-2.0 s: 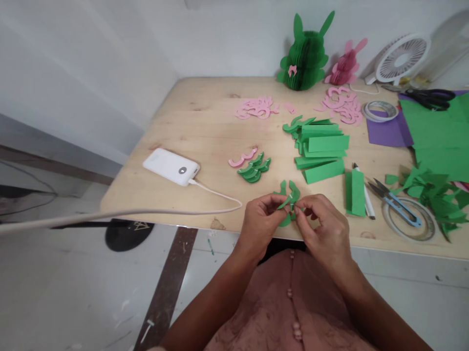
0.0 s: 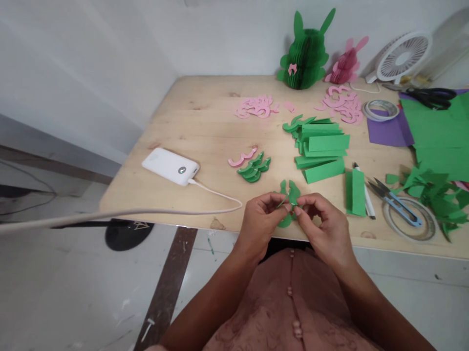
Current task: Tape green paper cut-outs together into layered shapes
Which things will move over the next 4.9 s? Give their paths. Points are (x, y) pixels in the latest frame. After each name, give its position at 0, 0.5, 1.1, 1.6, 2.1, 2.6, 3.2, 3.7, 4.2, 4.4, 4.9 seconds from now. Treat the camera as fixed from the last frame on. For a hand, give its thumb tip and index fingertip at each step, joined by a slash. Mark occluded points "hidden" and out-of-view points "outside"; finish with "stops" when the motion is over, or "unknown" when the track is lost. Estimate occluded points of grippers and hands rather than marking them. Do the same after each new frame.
layered green paper cut-out: (284, 203) (284, 203) (284, 204) (284, 205) (288, 208) (290, 208) (284, 203) (272, 197) stops
left hand: (296, 207)/(291, 205) (298, 209)/(294, 207) (300, 211)/(293, 212) (299, 211)/(294, 214) (300, 214)/(293, 206) (301, 218)/(294, 203) (283, 210)/(283, 214) (266, 199)/(269, 198) (260, 195)/(264, 186) (260, 198)/(260, 187) (249, 197)/(248, 200)
right hand: (297, 209)/(295, 208) (298, 208)/(297, 212) (297, 210)/(297, 213) (296, 211)/(297, 217) (298, 208)/(299, 216) (296, 206)/(299, 215) (298, 202)/(298, 213) (298, 217)/(293, 212) (297, 220)/(292, 217) (298, 220)/(293, 217) (298, 220)/(297, 225)

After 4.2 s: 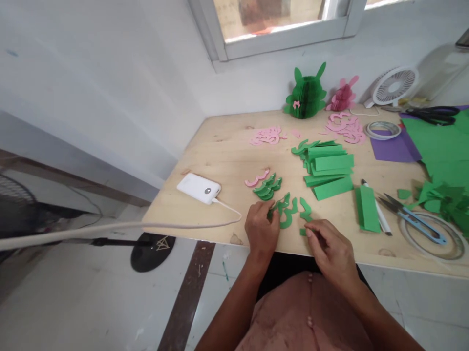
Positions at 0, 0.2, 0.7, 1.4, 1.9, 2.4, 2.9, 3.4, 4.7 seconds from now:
blue-handled thread snips: (412, 217) (412, 217) (412, 217) (412, 217) (412, 218) (402, 214) outside outside (431, 233)
thin white tape roll: (431, 235) (431, 235) (431, 235) (431, 235) (431, 235) (431, 235) (440, 234) (461, 214) (399, 221)
left hand: (273, 210)/(276, 202) (273, 213)/(273, 203) (264, 212)/(263, 215) (262, 213)/(263, 209) (347, 222)/(351, 220) (389, 232)/(389, 229) (427, 249)/(421, 250) (445, 237)/(448, 239) (400, 241)/(396, 243)
right hand: (309, 233)/(304, 231) (310, 233)/(305, 231) (309, 233)/(310, 239) (323, 238)/(320, 247) (433, 239)/(426, 226) (420, 231)/(409, 214) outside outside (450, 248)/(422, 234)

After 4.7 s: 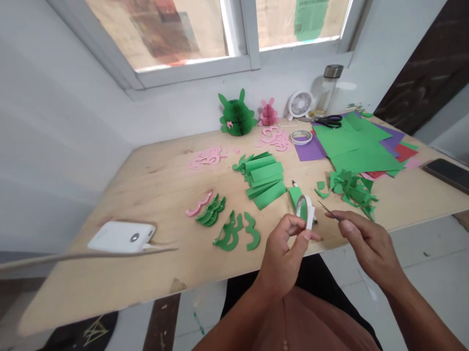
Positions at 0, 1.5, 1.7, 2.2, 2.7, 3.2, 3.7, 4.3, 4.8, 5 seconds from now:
blue-handled thread snips: (332, 214) (331, 221) (332, 222) (334, 221) (363, 218) (348, 219) (320, 227) (316, 229) stops
thin white tape roll: (305, 214) (304, 216) (304, 216) (305, 216) (308, 191) (319, 193) stops
small piece of white tape: hidden hidden hidden hidden (343, 203) (319, 203) (301, 215) (296, 218) stops
left hand: (309, 230)/(308, 232) (309, 232)/(306, 235) (309, 233)/(306, 235) (308, 232)/(307, 235) (314, 208)/(317, 210) (308, 203)/(315, 203) (295, 218)/(301, 215) (295, 216)/(297, 220) stops
right hand: (341, 223)/(328, 216) (329, 226)/(320, 225) (330, 226)/(321, 225) (332, 226)/(326, 226) (357, 225)/(351, 215) (346, 227)/(343, 218) (321, 233)/(320, 220) (315, 234)/(316, 221) stops

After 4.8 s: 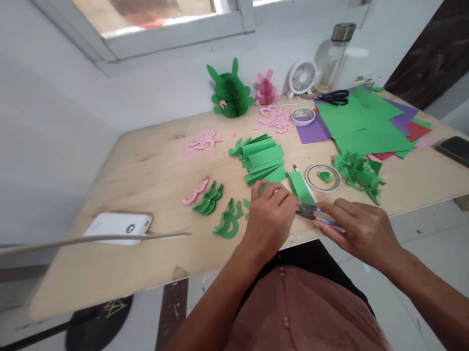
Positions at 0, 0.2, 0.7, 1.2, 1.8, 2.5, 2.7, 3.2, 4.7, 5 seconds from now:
blue-handled thread snips: (319, 216) (319, 216) (318, 217) (348, 200) (339, 188) (310, 203) stops
small piece of white tape: (298, 206) (298, 206) (298, 207) hidden hidden (258, 240) (256, 242) (257, 242) (260, 241) (266, 238)
left hand: (297, 202)/(298, 207) (297, 202)/(297, 208) (296, 203)/(297, 209) (282, 219)/(287, 220) (280, 229)/(275, 230) (260, 242)/(257, 243) (258, 243)/(256, 246) (254, 243)/(257, 245) (252, 246)/(252, 244) (218, 241)/(223, 251)
right hand: (317, 221)/(319, 207) (317, 220)/(319, 206) (316, 220)/(317, 207) (348, 204)/(349, 196) (341, 192)/(348, 184) (268, 239)/(257, 237) (263, 244)/(255, 243) (264, 243)/(258, 246) (269, 242)/(268, 249) (270, 238)/(272, 242)

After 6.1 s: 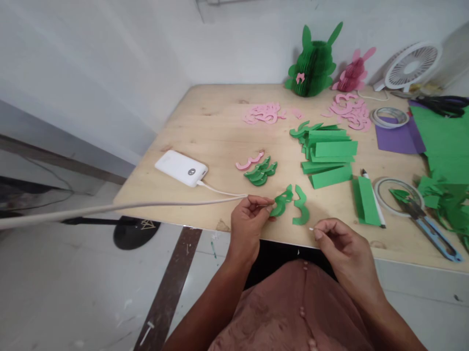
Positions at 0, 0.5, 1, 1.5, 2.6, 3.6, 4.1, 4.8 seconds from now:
layered green paper cut-out: (280, 202) (293, 205) (293, 205) (289, 206) (293, 206) (292, 201) stops
small piece of white tape: (311, 229) (303, 220) (302, 211) (310, 217) (302, 223) (299, 221) (298, 218) hidden
left hand: (275, 205)/(266, 205) (295, 217)/(284, 211) (302, 222)/(287, 203) (303, 222)/(291, 212) (298, 218)/(286, 201) (294, 214)/(280, 197) stops
right hand: (315, 230)/(315, 235) (304, 220)/(306, 225) (303, 211)/(306, 214) (312, 218)/(314, 220) (304, 225)/(304, 230) (301, 221)/(303, 225) (300, 218)/(300, 221) (304, 218)/(304, 221)

